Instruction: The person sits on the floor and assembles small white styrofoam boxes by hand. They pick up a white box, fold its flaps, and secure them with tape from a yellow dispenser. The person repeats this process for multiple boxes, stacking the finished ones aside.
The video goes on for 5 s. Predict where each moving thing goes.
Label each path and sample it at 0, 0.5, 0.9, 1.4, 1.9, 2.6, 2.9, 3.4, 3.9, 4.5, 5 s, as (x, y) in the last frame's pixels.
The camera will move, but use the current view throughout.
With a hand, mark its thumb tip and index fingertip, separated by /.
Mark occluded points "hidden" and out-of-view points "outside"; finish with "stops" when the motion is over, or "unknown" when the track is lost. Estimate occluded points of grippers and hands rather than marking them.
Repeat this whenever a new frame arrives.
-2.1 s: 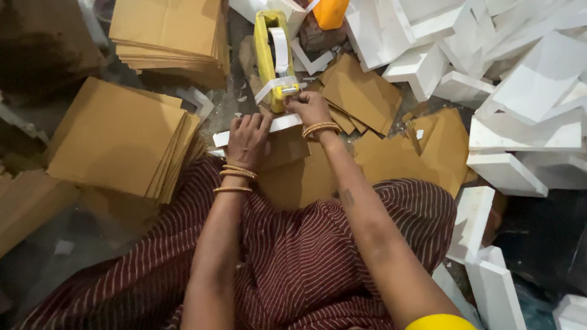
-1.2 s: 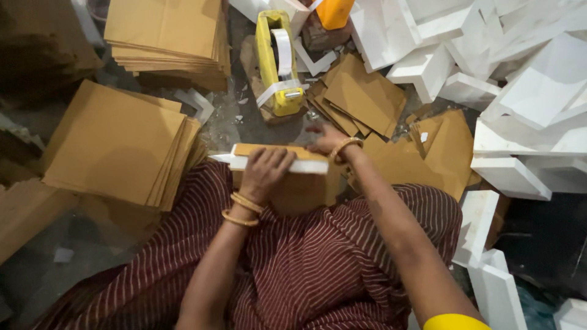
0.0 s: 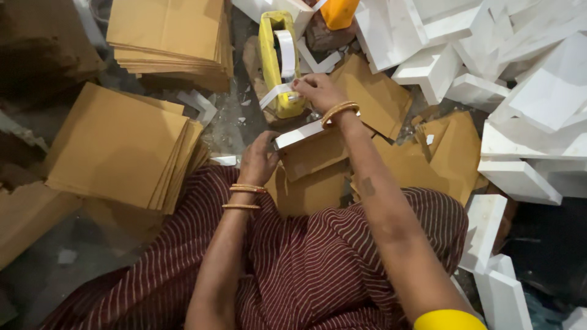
cardboard-lined white foam corner: (310, 147) (325, 135) (324, 137) (320, 143) (320, 156) (315, 161) (316, 159) (311, 158) (361, 120) hidden hidden
left hand: (277, 153)/(276, 134) (286, 141)/(284, 123) (300, 147)/(287, 124) (288, 148)/(290, 126) (279, 151)/(287, 134) (279, 158)/(286, 145) (288, 163)/(284, 136) (293, 157)/(284, 120) (265, 168)/(255, 155) (265, 181)/(257, 167) (273, 190)/(270, 163)
right hand: (295, 85)/(295, 90) (302, 153)/(298, 151) (303, 148)/(299, 147) (301, 119)/(309, 109) (295, 132)/(299, 126) (310, 132)/(320, 123) (327, 162)/(319, 138) (327, 161)/(316, 139) (366, 136)/(373, 123) (232, 227)/(216, 193) (324, 59)/(332, 33)

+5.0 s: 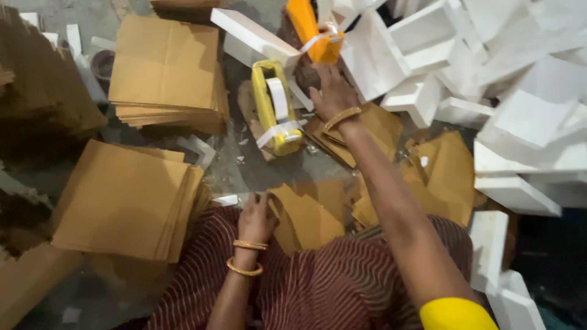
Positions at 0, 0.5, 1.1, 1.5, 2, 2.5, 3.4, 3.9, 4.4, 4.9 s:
white foam corner piece: (257, 41) (286, 34) (318, 197) (297, 233) (303, 233) (307, 211) (300, 200) (301, 182) (299, 189) (298, 205)
large brown cardboard sheet: (307, 214) (307, 214) (287, 229) (285, 184) (302, 202) hidden hidden hidden hidden hidden
small brown cardboard sheet: (376, 128) (376, 128) (376, 128) (376, 128) (376, 128) (376, 128) (376, 128) (376, 128) (355, 112) (339, 186)
left hand: (275, 220)/(270, 194) (274, 217)/(270, 189) (256, 192)/(239, 180) (246, 188)/(243, 176) (291, 231)/(273, 204) (269, 199)/(273, 185) (281, 197)/(274, 176) (275, 189)/(275, 172) (281, 193)/(274, 174) (284, 195)/(277, 177)
right hand: (311, 91)/(316, 68) (312, 32)/(324, 23) (369, 183)/(367, 166) (335, 208)/(323, 188) (331, 202)/(322, 187) (320, 190)/(336, 146) (346, 145)/(346, 133) (362, 126)/(375, 95) (364, 125)/(370, 106) (372, 189)/(360, 178)

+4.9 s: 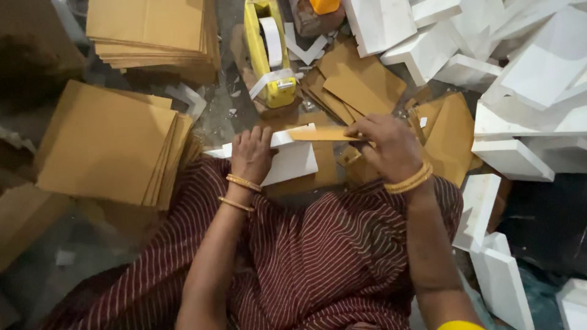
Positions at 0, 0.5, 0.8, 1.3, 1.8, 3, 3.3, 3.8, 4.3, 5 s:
white foam corner piece: (286, 155) (284, 140) (278, 139) (277, 140) (280, 139) (271, 128) (271, 129) (270, 129) (278, 146) (280, 142)
small brown cardboard sheet: (328, 135) (278, 166) (271, 168) (280, 166) (283, 164) (276, 154) (278, 154) (279, 154) (288, 169) (288, 167)
left hand: (276, 151)/(270, 131) (273, 152)/(266, 133) (272, 142)/(268, 130) (266, 149)/(264, 136) (266, 155)/(264, 132) (268, 139)/(260, 123) (270, 139)/(261, 121) (269, 139)/(262, 123) (271, 149)/(274, 132) (272, 153)/(274, 131)
right hand: (364, 143)/(352, 131) (294, 169)/(289, 166) (285, 151)/(279, 138) (286, 147)/(289, 110) (299, 147)/(309, 116) (293, 147)/(290, 147) (294, 136)/(296, 139) (303, 115)/(299, 101) (294, 125)/(289, 126) (306, 147)/(303, 127)

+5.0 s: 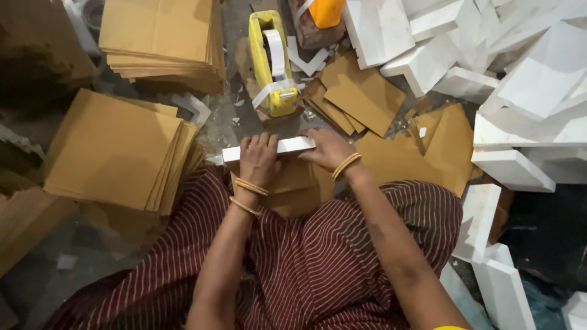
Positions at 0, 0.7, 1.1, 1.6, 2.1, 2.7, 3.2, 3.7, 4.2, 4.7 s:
white foam corner piece: (283, 148) (301, 133) (311, 122) (313, 123) (315, 127) (315, 157) (314, 160) (295, 123) (279, 138) (279, 134)
small brown cardboard sheet: (290, 173) (303, 156) (320, 143) (324, 143) (305, 153) (308, 174) (304, 180) (294, 155) (290, 155) (287, 156)
left hand: (275, 159)/(277, 138) (268, 145)/(271, 126) (278, 138)/(276, 115) (287, 135)/(277, 117) (270, 143)/(271, 116) (276, 157)/(279, 141) (275, 165)/(282, 145) (282, 148)/(249, 120) (264, 153)/(266, 131) (268, 144)/(267, 129)
right hand: (308, 153)/(305, 134) (285, 83)/(288, 84) (290, 147)/(287, 145) (288, 150)/(289, 143) (281, 112)/(288, 116) (292, 141)/(297, 135) (311, 169)/(300, 144) (315, 149)/(326, 128) (335, 129)/(343, 116) (284, 84)/(286, 85)

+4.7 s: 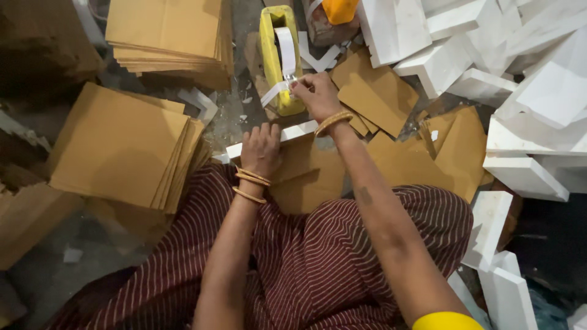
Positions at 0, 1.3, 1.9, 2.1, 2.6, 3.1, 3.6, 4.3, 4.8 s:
white foam corner piece: (286, 137) (284, 133) (295, 158) (299, 174) (302, 179) (294, 160) (297, 127) (320, 114) (327, 111)
large brown cardboard sheet: hidden hidden (292, 148) (298, 159) (300, 164) hidden hidden hidden hidden
small brown cardboard sheet: (293, 159) (292, 157) (300, 176) (303, 191) (305, 197) (297, 181) (303, 148) (328, 135) (337, 133)
left hand: (274, 146)/(274, 131) (275, 149)/(274, 132) (284, 156)/(288, 144) (290, 172)/(292, 162) (292, 180)/(295, 168) (282, 160)/(287, 147) (267, 142)/(267, 124) (286, 129)/(281, 109) (296, 130)/(291, 113)
right hand: (292, 86)/(295, 87) (315, 117)/(310, 108) (305, 144)/(301, 141) (314, 151)/(315, 141) (315, 161)/(314, 148) (317, 169)/(307, 150) (309, 84)/(308, 80) (297, 140)/(293, 135) (299, 139)/(296, 135)

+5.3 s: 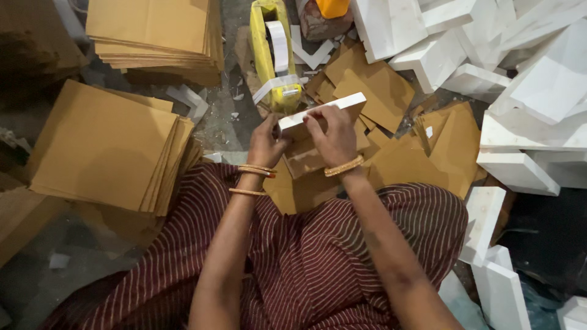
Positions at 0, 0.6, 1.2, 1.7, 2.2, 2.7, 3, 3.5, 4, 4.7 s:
white foam corner piece: (321, 112) (325, 120) (326, 145) (311, 159) (310, 161) (311, 162) (313, 158) (306, 131) (340, 123) hidden
small brown cardboard sheet: (312, 147) (319, 150) (308, 170) (306, 181) (307, 184) (303, 183) (301, 180) (307, 159) (350, 137) hidden
left hand: (287, 140)/(283, 117) (287, 144)/(284, 126) (276, 161)/(274, 141) (271, 163)/(268, 150) (275, 166)/(269, 152) (290, 170)/(279, 133) (278, 169)/(276, 136) (243, 155)/(242, 145) (242, 196)/(229, 179) (266, 248)/(246, 208)
right hand: (306, 122)/(311, 117) (288, 106)/(291, 112) (276, 141)/(280, 139) (284, 144)/(286, 144) (299, 137)/(305, 130) (314, 170)/(310, 151) (314, 169)/(308, 147) (330, 157)/(341, 135) (363, 146)/(363, 139) (295, 176)/(297, 148)

